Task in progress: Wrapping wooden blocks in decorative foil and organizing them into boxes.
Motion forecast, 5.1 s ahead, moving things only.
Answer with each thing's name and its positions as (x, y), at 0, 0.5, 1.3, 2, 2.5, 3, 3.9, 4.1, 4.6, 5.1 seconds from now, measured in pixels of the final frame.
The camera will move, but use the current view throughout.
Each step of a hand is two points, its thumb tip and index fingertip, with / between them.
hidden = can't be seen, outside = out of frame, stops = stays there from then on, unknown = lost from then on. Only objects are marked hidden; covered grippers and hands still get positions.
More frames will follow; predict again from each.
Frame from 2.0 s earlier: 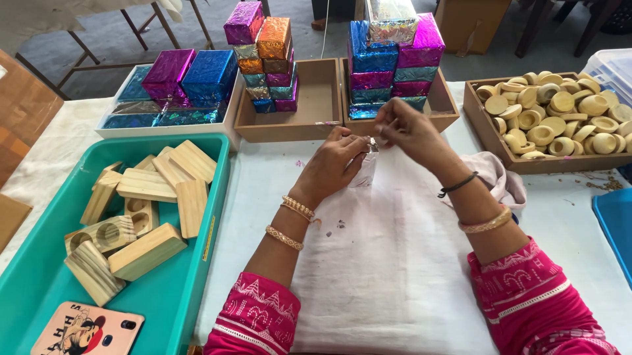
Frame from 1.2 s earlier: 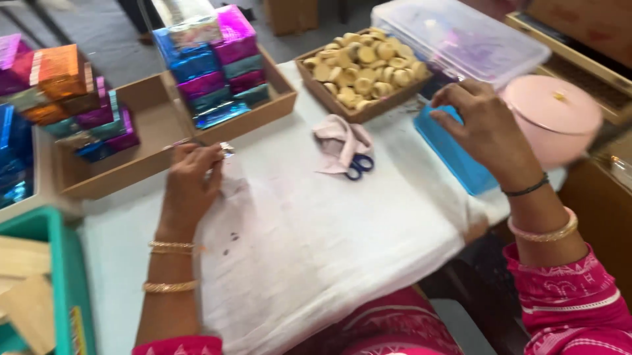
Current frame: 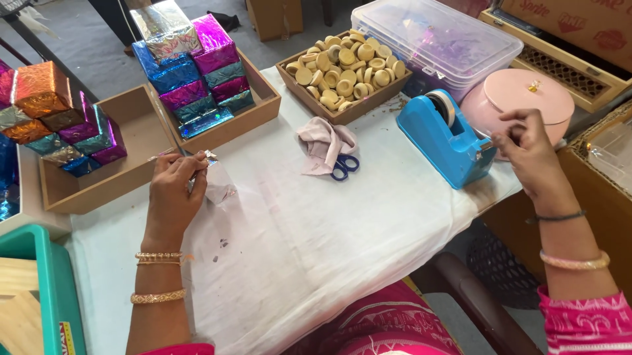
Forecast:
silver foil-wrapped block: (216, 177) (211, 174) (211, 177) (218, 178) (217, 178) (217, 179) (213, 181) (206, 176) (208, 180) (201, 181)
piece of clear tape: (489, 139) (491, 155) (241, 150) (218, 158) (217, 159) (213, 158) hidden hidden hidden hidden
left hand: (204, 170)/(204, 163) (204, 169)/(204, 158) (206, 170)/(206, 163) (208, 172)/(205, 167) (208, 173)/(206, 166) (207, 173)/(205, 166) (207, 173)/(191, 156) (206, 173)/(192, 156) (208, 174)/(183, 148) (208, 173)/(177, 146)
right hand: (493, 135)/(502, 123) (495, 158)/(500, 159) (249, 153)/(249, 152) (215, 153)/(216, 153) (218, 152)/(216, 151) (209, 156)/(213, 155) (204, 154)/(204, 151) (206, 127)/(208, 137) (205, 161)/(199, 145) (195, 169)/(175, 156)

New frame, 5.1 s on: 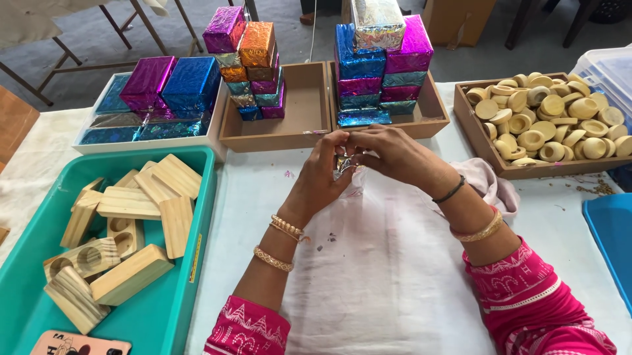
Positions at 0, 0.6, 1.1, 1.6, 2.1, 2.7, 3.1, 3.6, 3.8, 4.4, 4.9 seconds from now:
left hand: (355, 168)/(345, 135) (344, 174)/(329, 155) (336, 160)/(334, 151) (333, 158)/(331, 142) (337, 160)/(334, 149) (337, 158)/(331, 143) (344, 161)/(334, 139) (340, 161)/(333, 133) (323, 156)/(318, 139) (336, 178)/(341, 166) (340, 180)/(341, 168)
right hand: (351, 162)/(342, 144) (348, 167)/(344, 151) (343, 164)/(345, 157) (343, 164)/(342, 159) (342, 162)/(343, 157) (343, 163)/(346, 156) (346, 164)/(341, 156) (347, 167)/(343, 160) (346, 167)/(342, 161) (350, 156)/(348, 144) (361, 142)/(360, 129)

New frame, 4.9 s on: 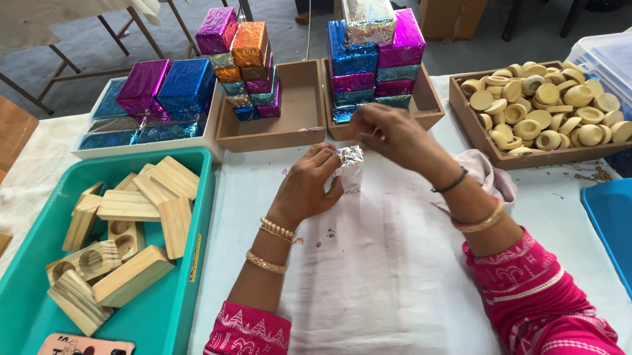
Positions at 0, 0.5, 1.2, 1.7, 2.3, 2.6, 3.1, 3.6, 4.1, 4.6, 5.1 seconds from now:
piece of clear tape: hidden hidden hidden outside outside outside (487, 194) (341, 152) (340, 150) hidden hidden
right hand: (358, 138)/(357, 126) (501, 150)/(503, 135) outside outside outside outside (494, 201)/(496, 193) (338, 151)/(342, 147) (340, 157)/(342, 149) (341, 156)/(345, 141) (354, 145)/(346, 142)

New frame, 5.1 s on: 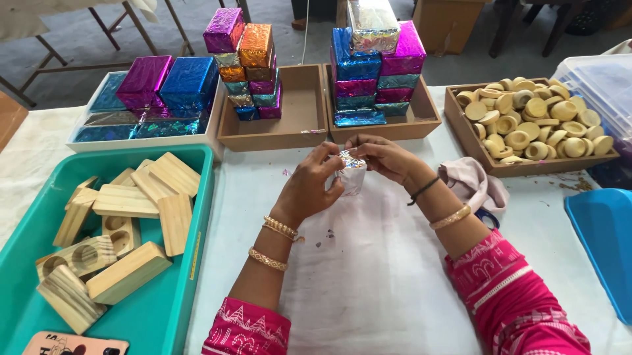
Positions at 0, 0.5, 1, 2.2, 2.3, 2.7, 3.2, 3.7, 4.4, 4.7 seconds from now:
silver foil-wrapped block: (353, 171) (347, 170) (338, 163) (372, 116) (399, 102) (373, 113) (360, 112) (365, 107) stops
left hand: (337, 179)/(339, 168) (340, 174)/(337, 148) (313, 150)/(311, 148) (302, 148)/(299, 148) (303, 149)/(300, 148) (306, 152)/(305, 151) (311, 155)/(310, 154) (330, 173)/(326, 170) (339, 176)/(332, 142) (350, 159)/(344, 119)
right hand: (356, 151)/(348, 147) (361, 146)/(353, 144) (368, 134)/(353, 134) (403, 114)/(403, 104) (425, 100)/(428, 94) (399, 102)/(404, 100) (379, 109)/(390, 100) (388, 116)/(392, 109) (361, 180)/(356, 179) (363, 180)/(357, 179)

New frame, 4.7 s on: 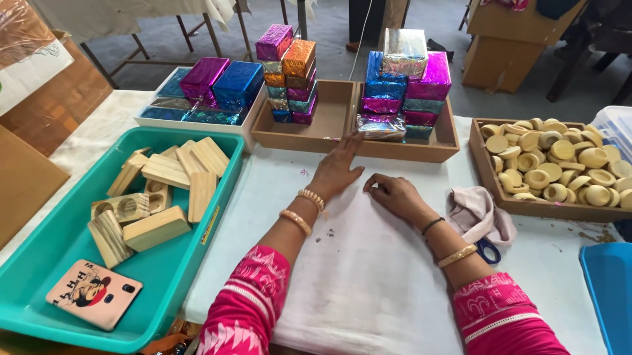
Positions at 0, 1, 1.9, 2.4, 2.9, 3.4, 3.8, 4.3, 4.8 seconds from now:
wooden block with swivel lid: (167, 173) (158, 176) (164, 146) (326, 147) (373, 155) (367, 157) stops
pale pink cloth: (480, 217) (480, 217) (480, 217) (467, 222) (379, 191) (396, 148) (385, 153) (373, 171) (373, 170)
left hand: (363, 169)/(362, 130) (156, 193)/(150, 163) (166, 168)/(145, 137) (316, 175)/(313, 142) (376, 167)/(381, 163) (351, 149)/(372, 157) (363, 155)/(384, 161) (354, 151)/(378, 158) (359, 153)/(377, 160)
right hand: (372, 190)/(367, 189) (370, 189)/(367, 186) (379, 201)/(378, 191) (459, 214)/(453, 194) (383, 166)/(390, 149) (415, 147)/(421, 139) (371, 178)/(374, 148) (365, 183)/(366, 173) (360, 186)/(362, 178)

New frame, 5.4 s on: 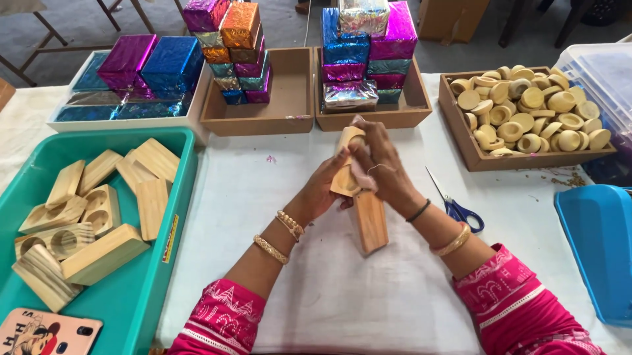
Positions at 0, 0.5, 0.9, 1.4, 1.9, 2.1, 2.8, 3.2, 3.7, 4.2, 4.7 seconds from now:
wooden block with swivel lid: (349, 163) (356, 148) (363, 153) (355, 156) (355, 156) (355, 155) (297, 168) (297, 168) (297, 168) (297, 168) (358, 159)
pale pink cloth: (363, 168) (401, 175) (429, 181) (431, 168) (431, 168) (431, 168) (431, 172) (354, 156) (341, 157) (436, 158) (402, 177)
small round wooden cap: hidden hidden hidden hidden hidden (499, 118) (347, 161) (340, 160) (338, 168) (341, 153) (348, 148)
left hand: (339, 148)/(361, 162) (331, 149)/(329, 141) (346, 180)/(339, 147) (330, 178)/(328, 145) (332, 174)/(328, 145) (334, 168)/(331, 143) (361, 169)/(351, 149) (356, 164)/(336, 136) (349, 166)/(333, 136) (353, 159)/(340, 145) (349, 159)/(349, 146)
right hand: (353, 141)/(358, 123) (376, 144)/(392, 155) (411, 179)/(415, 159) (443, 124)/(442, 115) (489, 137)/(496, 123) (490, 118)/(500, 107) (409, 161)/(415, 135) (354, 164)/(351, 131) (343, 156)/(339, 145) (422, 139)/(430, 144) (381, 161)/(384, 161)

